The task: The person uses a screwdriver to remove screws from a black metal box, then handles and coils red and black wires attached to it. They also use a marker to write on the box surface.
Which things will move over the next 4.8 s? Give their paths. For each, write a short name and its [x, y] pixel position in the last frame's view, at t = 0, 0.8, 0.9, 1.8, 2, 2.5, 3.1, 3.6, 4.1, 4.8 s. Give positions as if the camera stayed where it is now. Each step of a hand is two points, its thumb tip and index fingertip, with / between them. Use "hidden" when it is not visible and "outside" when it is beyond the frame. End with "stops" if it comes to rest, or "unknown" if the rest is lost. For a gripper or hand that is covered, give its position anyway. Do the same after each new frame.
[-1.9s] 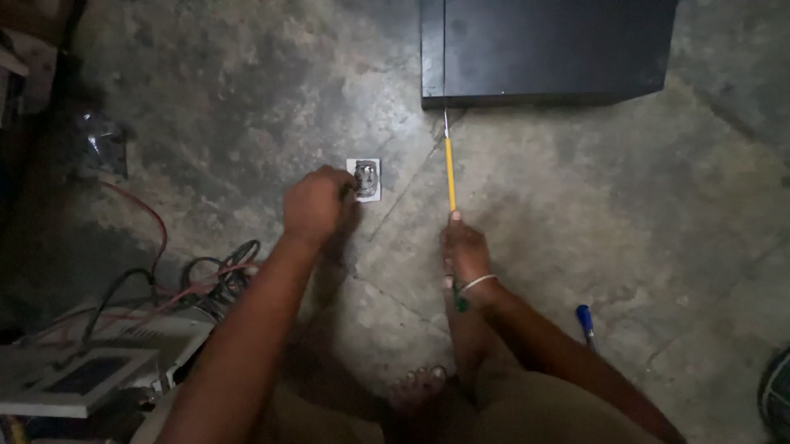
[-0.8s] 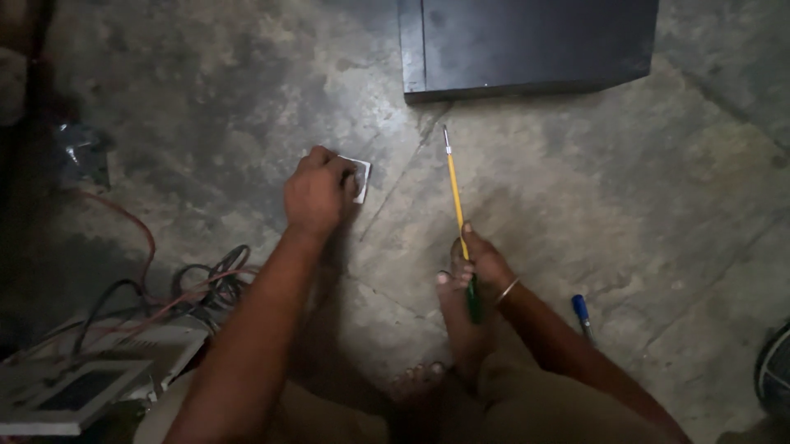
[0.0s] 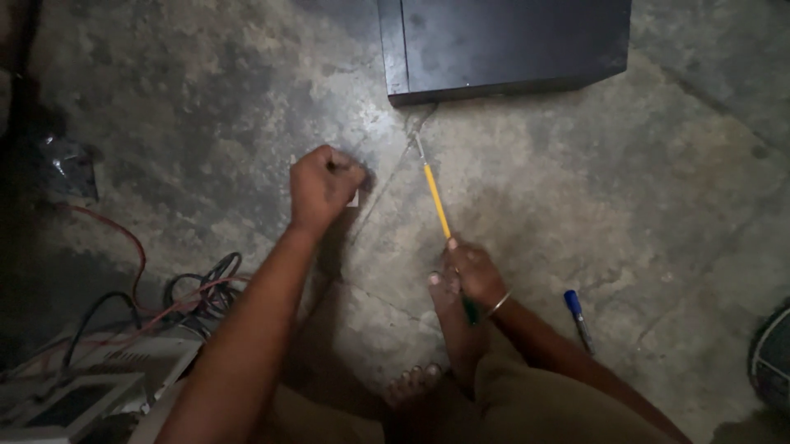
yellow screwdriver with green handle: [443, 222] [435, 229] [435, 230] [423, 212] [420, 211] [422, 215] [424, 218] [422, 213] [421, 216] [424, 221]
left hand: [357, 171]/[350, 168] [380, 141]/[387, 136] [382, 137]/[389, 133] [403, 109]/[401, 105] [425, 162]/[435, 168] [435, 171]/[432, 183] [437, 178]/[441, 189] [431, 169]/[432, 187] [432, 168]/[429, 190] [421, 160]/[409, 172]
right hand: [451, 242]/[447, 269] [454, 253]/[449, 282] [453, 253]/[448, 282] [433, 224]/[421, 259] [430, 226]/[423, 245] [435, 223]/[419, 237] [432, 205]/[415, 217] [428, 203]/[423, 222] [434, 227]/[425, 260] [438, 240]/[442, 269]

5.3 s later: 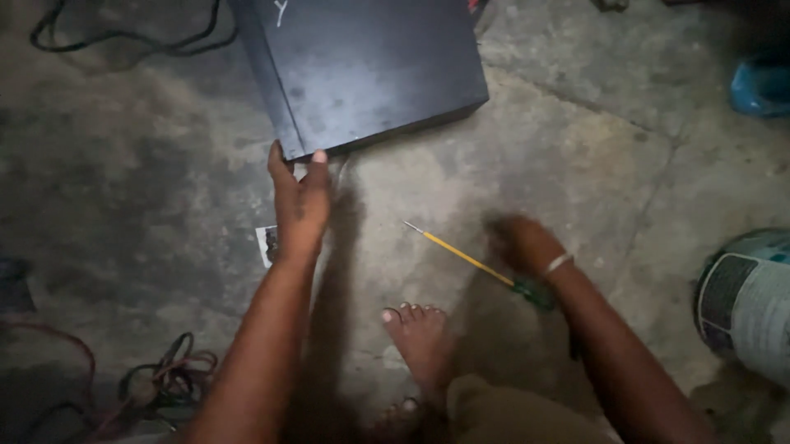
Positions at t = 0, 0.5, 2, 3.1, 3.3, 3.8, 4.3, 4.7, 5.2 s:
yellow screwdriver with green handle: [479, 265] [479, 265] [479, 265] [479, 265] [478, 268] [480, 271] [482, 271] [482, 271] [435, 282]
black metal box with cables: [364, 68] [371, 69] [348, 73] [337, 128] stops
left hand: [320, 153]/[276, 137] [291, 140]/[270, 132] [340, 162]/[322, 150] [280, 249]/[284, 239] [282, 252]/[289, 244] [289, 254]/[288, 251] [286, 265]/[288, 254] [292, 264]/[294, 254] [322, 243]/[329, 235]
right hand: [488, 241]/[490, 224] [455, 147]/[464, 115] [481, 26]/[481, 33] [499, 231]/[500, 214] [502, 273]/[503, 257] [502, 295]/[512, 281] [508, 299]/[516, 292] [507, 298]/[515, 292] [465, 315]/[464, 304]

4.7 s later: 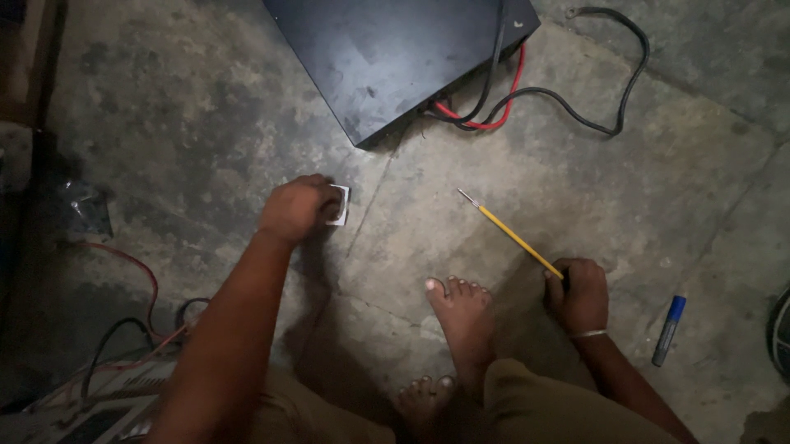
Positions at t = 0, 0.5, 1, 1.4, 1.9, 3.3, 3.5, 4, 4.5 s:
yellow screwdriver with green handle: [523, 245] [473, 250] [455, 258] [455, 253] [436, 247] [423, 236] [424, 236] [470, 239] [404, 194]
left hand: [333, 210]/[336, 201] [364, 192]/[372, 186] [369, 185]/[375, 182] [371, 184]/[380, 179] [369, 170]/[374, 167] [368, 161]/[364, 155] [369, 161]/[367, 155] [364, 161]/[360, 150] [358, 120]/[368, 136]
right hand: [548, 274]/[558, 269] [501, 285]/[500, 275] [488, 298]/[478, 279] [491, 294]/[479, 273] [460, 290]/[452, 276] [435, 280]/[422, 272] [433, 280]/[421, 272] [484, 281]/[482, 266] [414, 168]/[411, 147]

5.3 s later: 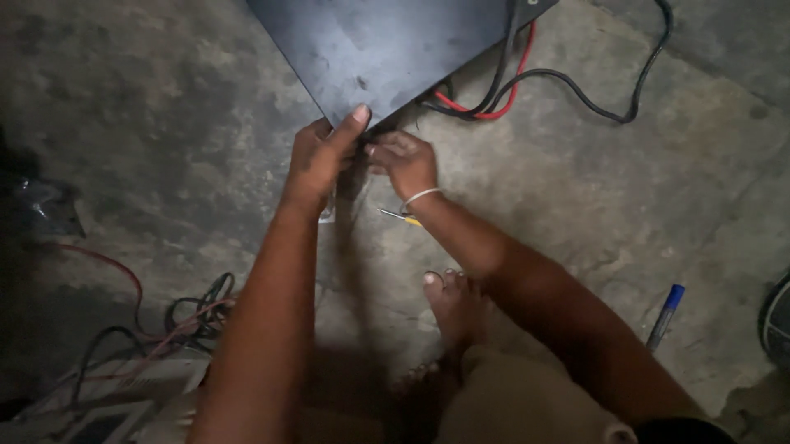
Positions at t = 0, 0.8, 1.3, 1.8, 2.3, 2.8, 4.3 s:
yellow screwdriver with green handle: [411, 221] [411, 221] [411, 221] [411, 221] [411, 221] [411, 221] [410, 248]
black metal box with cables: [393, 44] [385, 51] [386, 51] [384, 49] [389, 52] [387, 55] [377, 62]
left hand: [361, 112]/[362, 126] [357, 112]/[362, 128] [358, 111]/[358, 137] [355, 111]/[360, 134] [358, 113]/[361, 133] [357, 114]/[361, 138] [373, 173]/[380, 173]
right hand: [373, 146]/[371, 142] [372, 149]/[370, 145] [370, 144]/[366, 148] [373, 144]/[363, 142] [372, 147]/[369, 143] [368, 146]/[371, 150] [450, 257]/[445, 249]

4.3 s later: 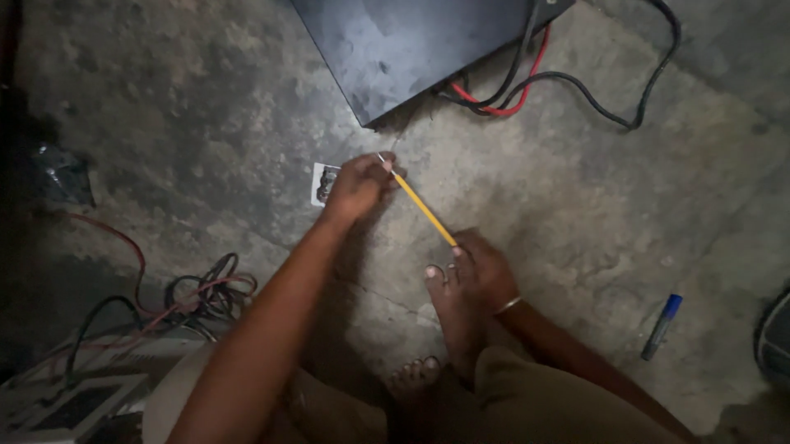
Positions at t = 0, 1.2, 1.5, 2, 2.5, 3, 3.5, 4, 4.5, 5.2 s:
yellow screwdriver with green handle: [438, 226] [427, 214] [426, 214] [421, 207] [415, 202] [420, 202] [418, 192] [416, 198] [448, 228] [454, 234]
left hand: [391, 164]/[398, 165] [385, 143]/[381, 132] [386, 142]/[379, 133] [407, 162]/[397, 173] [412, 164]/[394, 180] [420, 161]/[418, 181] [411, 165]/[414, 178] [402, 170]/[394, 181] [321, 195]/[328, 188] [325, 184]/[327, 176]
right hand: [460, 252]/[456, 244] [438, 243]/[439, 238] [430, 232]/[432, 235] [423, 222]/[427, 229] [413, 210]/[414, 221] [422, 196]/[416, 209] [423, 188]/[418, 210] [416, 184]/[415, 211] [455, 233]/[452, 250] [457, 235]/[452, 250]

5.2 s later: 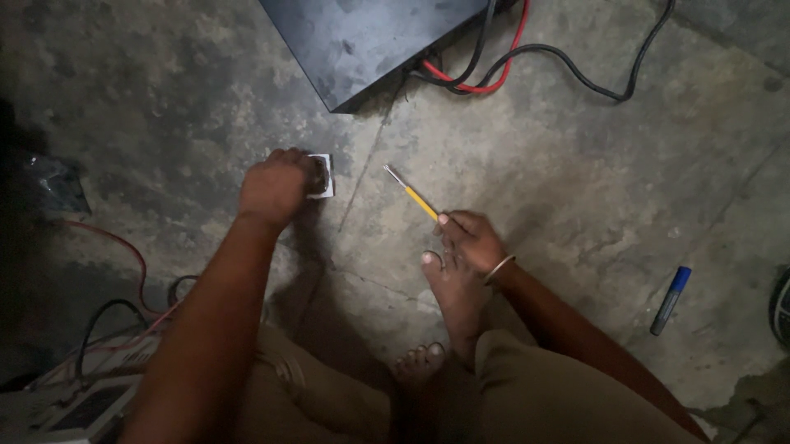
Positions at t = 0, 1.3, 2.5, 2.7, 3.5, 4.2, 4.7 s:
left hand: [304, 177]/[306, 169] [304, 183]/[305, 173] [303, 172]/[295, 158] [299, 166]/[300, 154] [315, 169]/[310, 158] [312, 174]/[314, 167] [290, 154]/[291, 146]

